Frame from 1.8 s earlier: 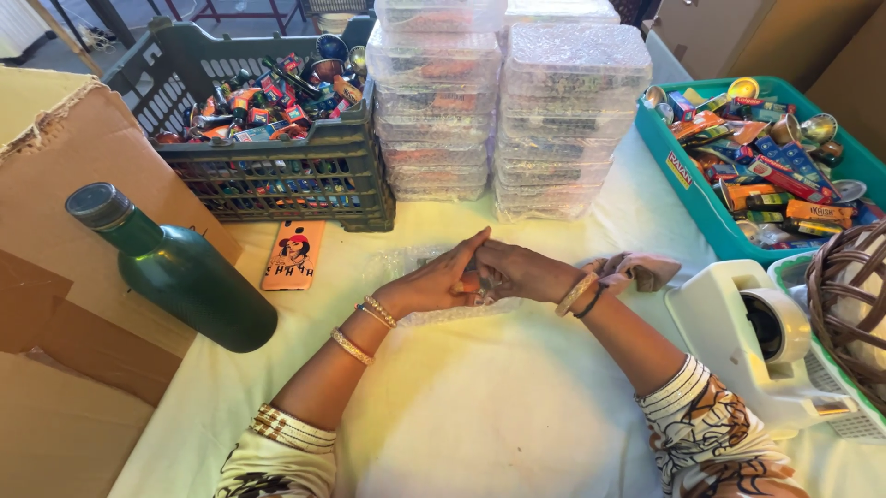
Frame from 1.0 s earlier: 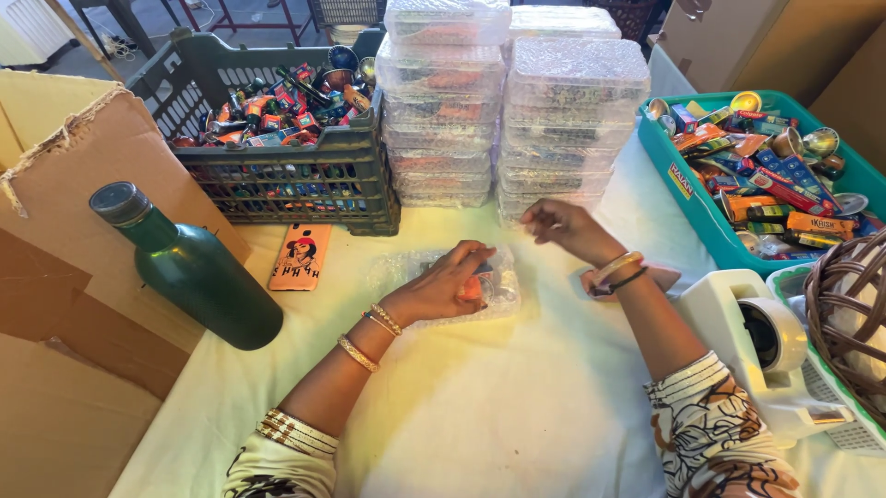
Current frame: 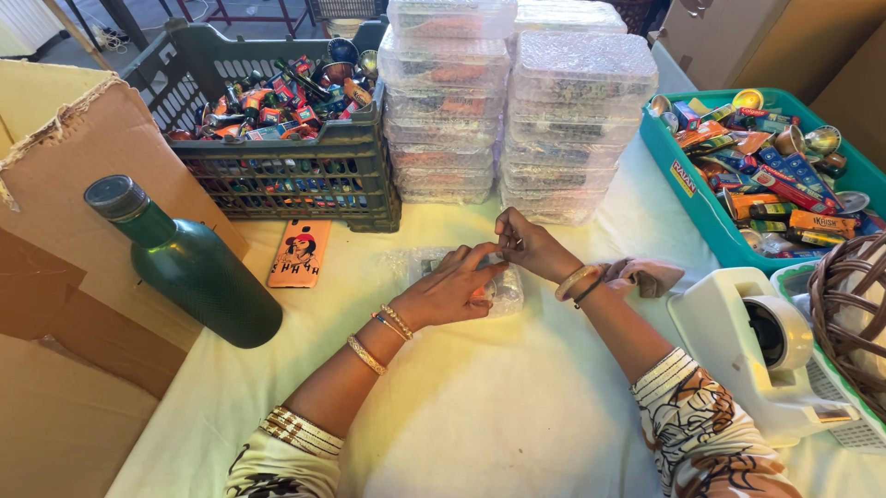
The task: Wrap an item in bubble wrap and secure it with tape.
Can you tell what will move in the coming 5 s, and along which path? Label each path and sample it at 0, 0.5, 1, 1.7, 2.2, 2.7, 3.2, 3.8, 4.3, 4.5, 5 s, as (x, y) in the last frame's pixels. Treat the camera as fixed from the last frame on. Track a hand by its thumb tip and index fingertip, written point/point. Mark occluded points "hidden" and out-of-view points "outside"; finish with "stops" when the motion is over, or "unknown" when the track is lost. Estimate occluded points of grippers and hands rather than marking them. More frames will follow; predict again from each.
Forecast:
right hand: (500, 254)/(502, 235) (524, 221)/(522, 227) (506, 248)/(508, 246) (504, 256)/(510, 251) (510, 254)/(512, 247) (510, 253)/(513, 250) (513, 251)/(516, 245) (517, 253)/(517, 243) (513, 252)/(513, 245) (513, 261)/(515, 250) (508, 254)/(508, 245)

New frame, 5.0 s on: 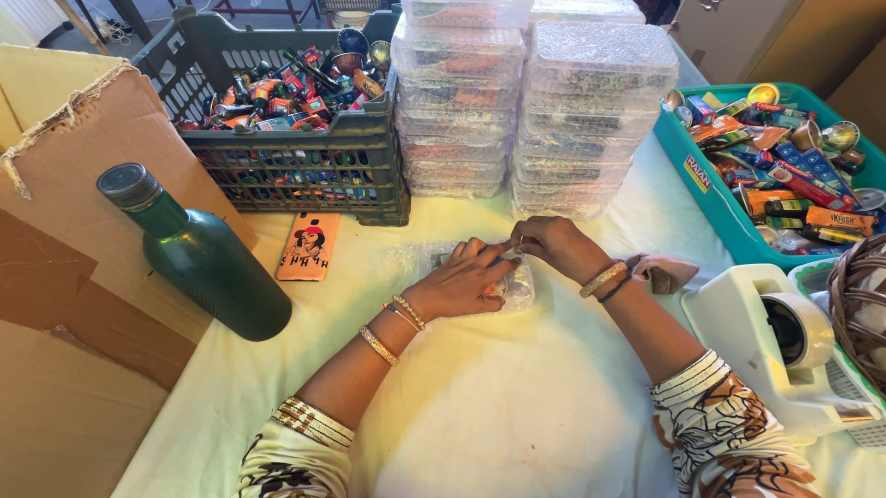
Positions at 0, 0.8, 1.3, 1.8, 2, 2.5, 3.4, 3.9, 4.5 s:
right hand: (518, 251)/(517, 242) (506, 257)/(515, 248) (519, 247)/(522, 241) (525, 238)/(526, 241) (522, 245)/(517, 241) (521, 243)/(522, 234) stops

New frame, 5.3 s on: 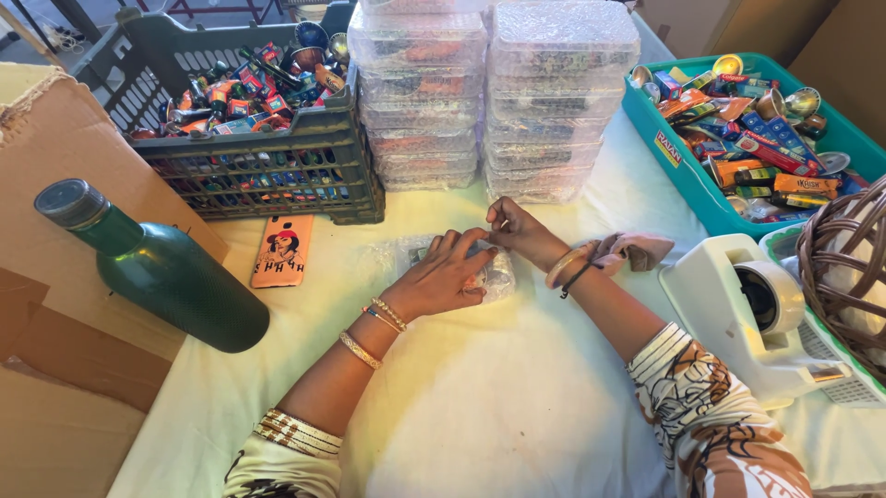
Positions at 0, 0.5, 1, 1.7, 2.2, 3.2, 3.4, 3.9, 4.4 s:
left hand: (477, 294)/(492, 253) (480, 295)/(493, 254) (479, 295)/(495, 253) (483, 297)/(496, 256) (481, 296)/(482, 277) (481, 290)/(494, 256) stops
right hand: (487, 238)/(491, 224) (496, 233)/(498, 224) (510, 225)/(510, 213) (495, 237)/(495, 226) (500, 298)/(498, 278) (495, 265)/(487, 232) (494, 283)/(477, 237) (489, 266)/(478, 236) (628, 271)/(632, 249)

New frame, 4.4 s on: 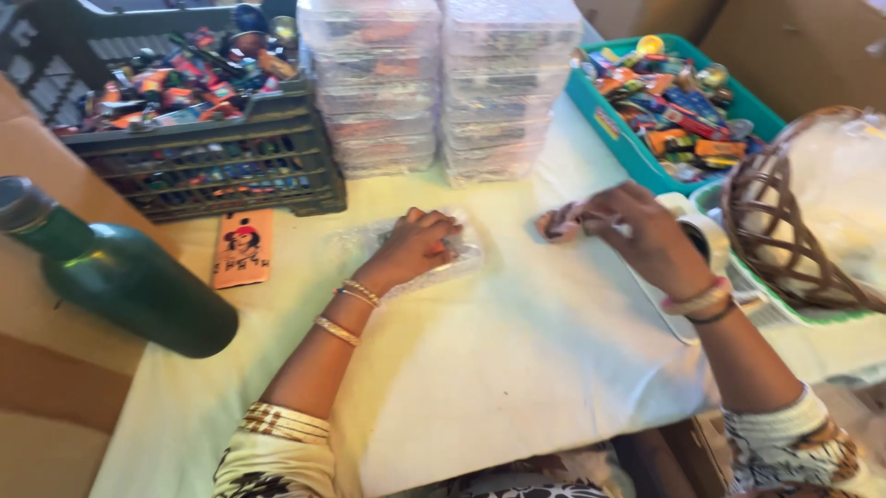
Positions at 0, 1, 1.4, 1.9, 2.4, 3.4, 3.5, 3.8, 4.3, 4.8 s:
strip of clear tape: hidden (738, 295) (745, 296) (740, 325) (647, 328) (454, 243) hidden hidden hidden hidden
left hand: (452, 260)/(458, 232) (450, 260)/(458, 232) (451, 259)/(459, 231) (453, 262)/(459, 234) (452, 262)/(460, 234) (447, 263)/(445, 250) (447, 267)/(443, 251) (451, 269)/(448, 248) (454, 275)/(459, 234) (451, 275)/(455, 241)
right hand: (588, 230)/(590, 210) (749, 283)/(753, 284) (765, 290)/(762, 285) (769, 319)/(768, 323) (655, 321)/(661, 318) (463, 257)/(456, 235) (465, 259)/(462, 237) (463, 259)/(464, 236) (464, 253)/(471, 228) (459, 278)/(434, 213)

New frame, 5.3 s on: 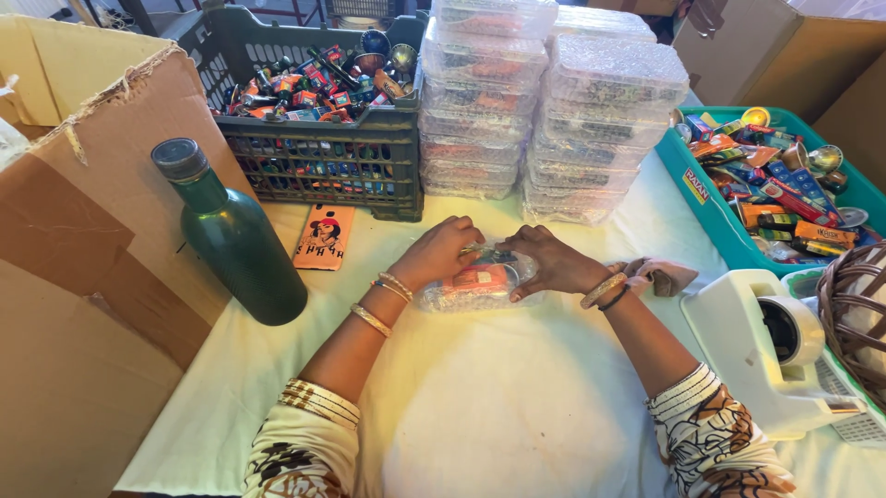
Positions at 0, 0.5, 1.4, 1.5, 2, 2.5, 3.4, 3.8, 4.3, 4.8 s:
left hand: (476, 259)/(480, 244) (473, 259)/(483, 250) (435, 299)/(432, 281) (433, 297)/(435, 283) (419, 290)/(419, 279) (404, 255)/(413, 244) (407, 245)/(415, 239) (403, 248)/(407, 247) (487, 297)/(487, 248) (485, 294)/(485, 259)

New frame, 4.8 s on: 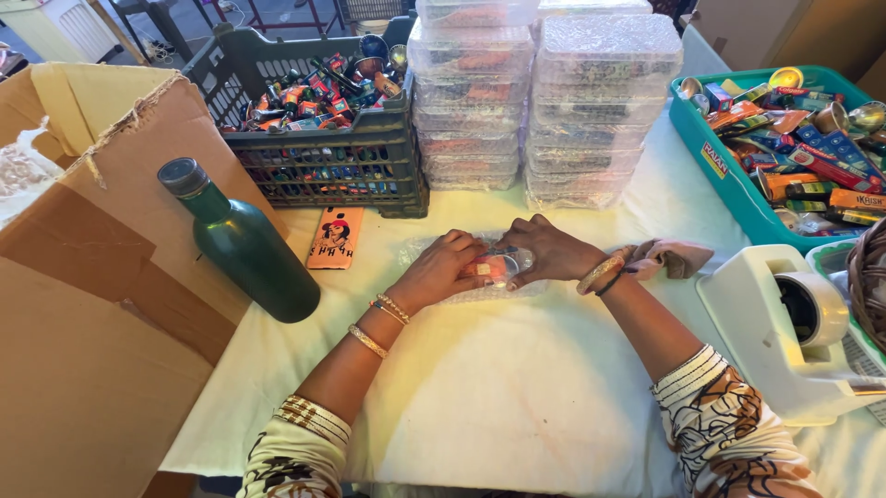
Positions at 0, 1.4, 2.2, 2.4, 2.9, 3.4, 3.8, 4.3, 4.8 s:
strip of clear tape: hidden (860, 371) (859, 355) (875, 367) outside (843, 422) (619, 279) (507, 241) (506, 241)
right hand: (511, 294)/(496, 251) (876, 371)/outside (869, 360)/(876, 361) (882, 363)/outside outside outside/(885, 440) (623, 293)/(619, 289) (508, 229)/(512, 228) (509, 243)/(513, 233)

